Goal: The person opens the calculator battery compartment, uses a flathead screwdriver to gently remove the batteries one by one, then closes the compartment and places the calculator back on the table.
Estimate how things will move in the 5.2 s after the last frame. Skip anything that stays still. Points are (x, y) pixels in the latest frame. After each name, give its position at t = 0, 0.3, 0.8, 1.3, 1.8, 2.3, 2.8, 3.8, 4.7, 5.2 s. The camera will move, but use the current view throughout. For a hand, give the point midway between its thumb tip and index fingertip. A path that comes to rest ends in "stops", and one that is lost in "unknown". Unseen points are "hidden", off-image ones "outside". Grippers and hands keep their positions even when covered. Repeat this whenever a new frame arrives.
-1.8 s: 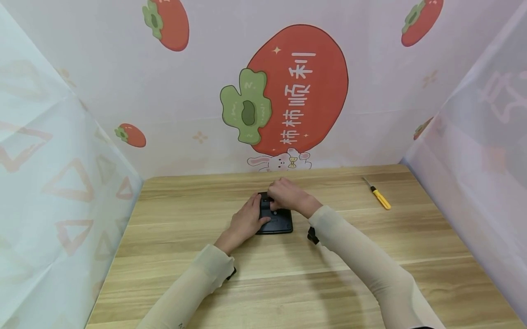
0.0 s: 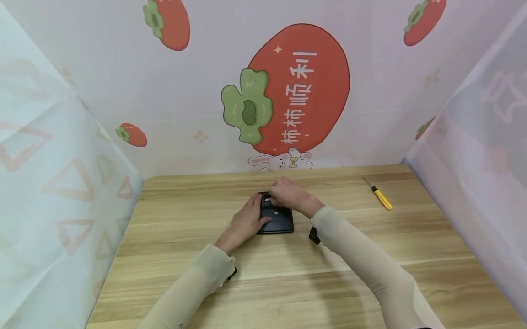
black battery cover: (268, 196) (269, 196) (270, 195) (271, 191) (284, 183) (297, 179) (315, 178) (345, 176) (352, 181) (353, 183)
right hand: (270, 200) (269, 199) (270, 198) (272, 195) (285, 188) (298, 184) (316, 182) (347, 183) (354, 187) (354, 187)

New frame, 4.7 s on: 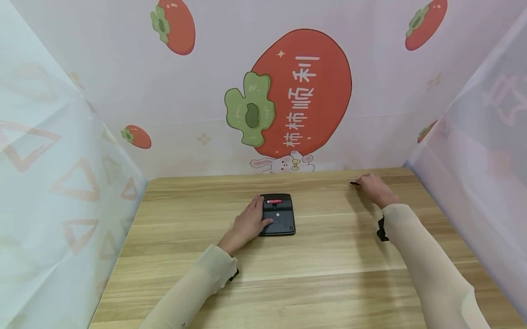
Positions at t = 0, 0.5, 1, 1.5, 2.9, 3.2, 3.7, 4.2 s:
right hand: (355, 189) (355, 190) (355, 190) (354, 191) (363, 180) (368, 181) (374, 191) (375, 198)

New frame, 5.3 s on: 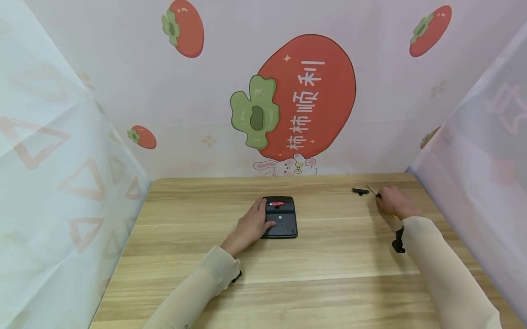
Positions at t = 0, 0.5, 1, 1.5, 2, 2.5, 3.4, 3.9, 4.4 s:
yellow-handled screwdriver: (378, 195) (379, 194) (380, 193) (380, 191) (383, 188) (386, 185) (382, 182) (374, 180) (365, 179)
right hand: (378, 202) (380, 200) (382, 199) (382, 198) (383, 195) (386, 191) (384, 187) (377, 185) (369, 186)

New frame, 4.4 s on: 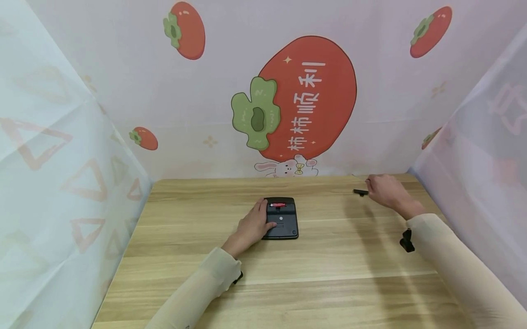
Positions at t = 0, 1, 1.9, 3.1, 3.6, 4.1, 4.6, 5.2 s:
yellow-handled screwdriver: (366, 180) (353, 182) (343, 184) (332, 187) (327, 190) (320, 191) (316, 192) (311, 195)
right hand: (370, 187) (357, 188) (347, 189) (334, 193) (330, 195) (323, 197) (318, 197) (315, 199)

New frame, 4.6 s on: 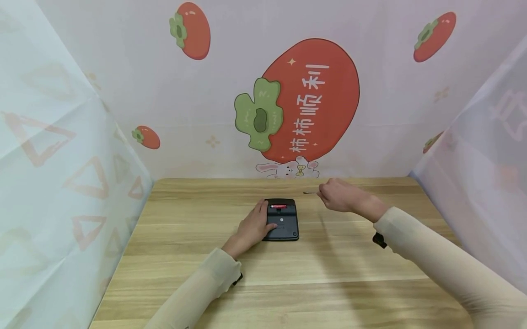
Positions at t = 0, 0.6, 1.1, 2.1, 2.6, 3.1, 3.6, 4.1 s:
yellow-handled screwdriver: (317, 194) (313, 196) (306, 198) (298, 200) (295, 200) (292, 202) stops
right hand: (320, 199) (316, 200) (310, 202) (301, 205) (299, 203) stops

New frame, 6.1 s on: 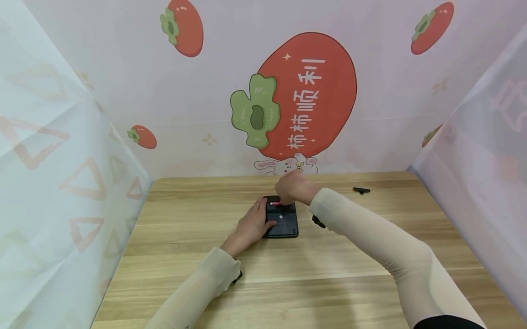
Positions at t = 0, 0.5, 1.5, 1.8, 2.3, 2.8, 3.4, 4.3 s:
right hand: (284, 200) (287, 200) (286, 200) (287, 199) (290, 200) (294, 198) stops

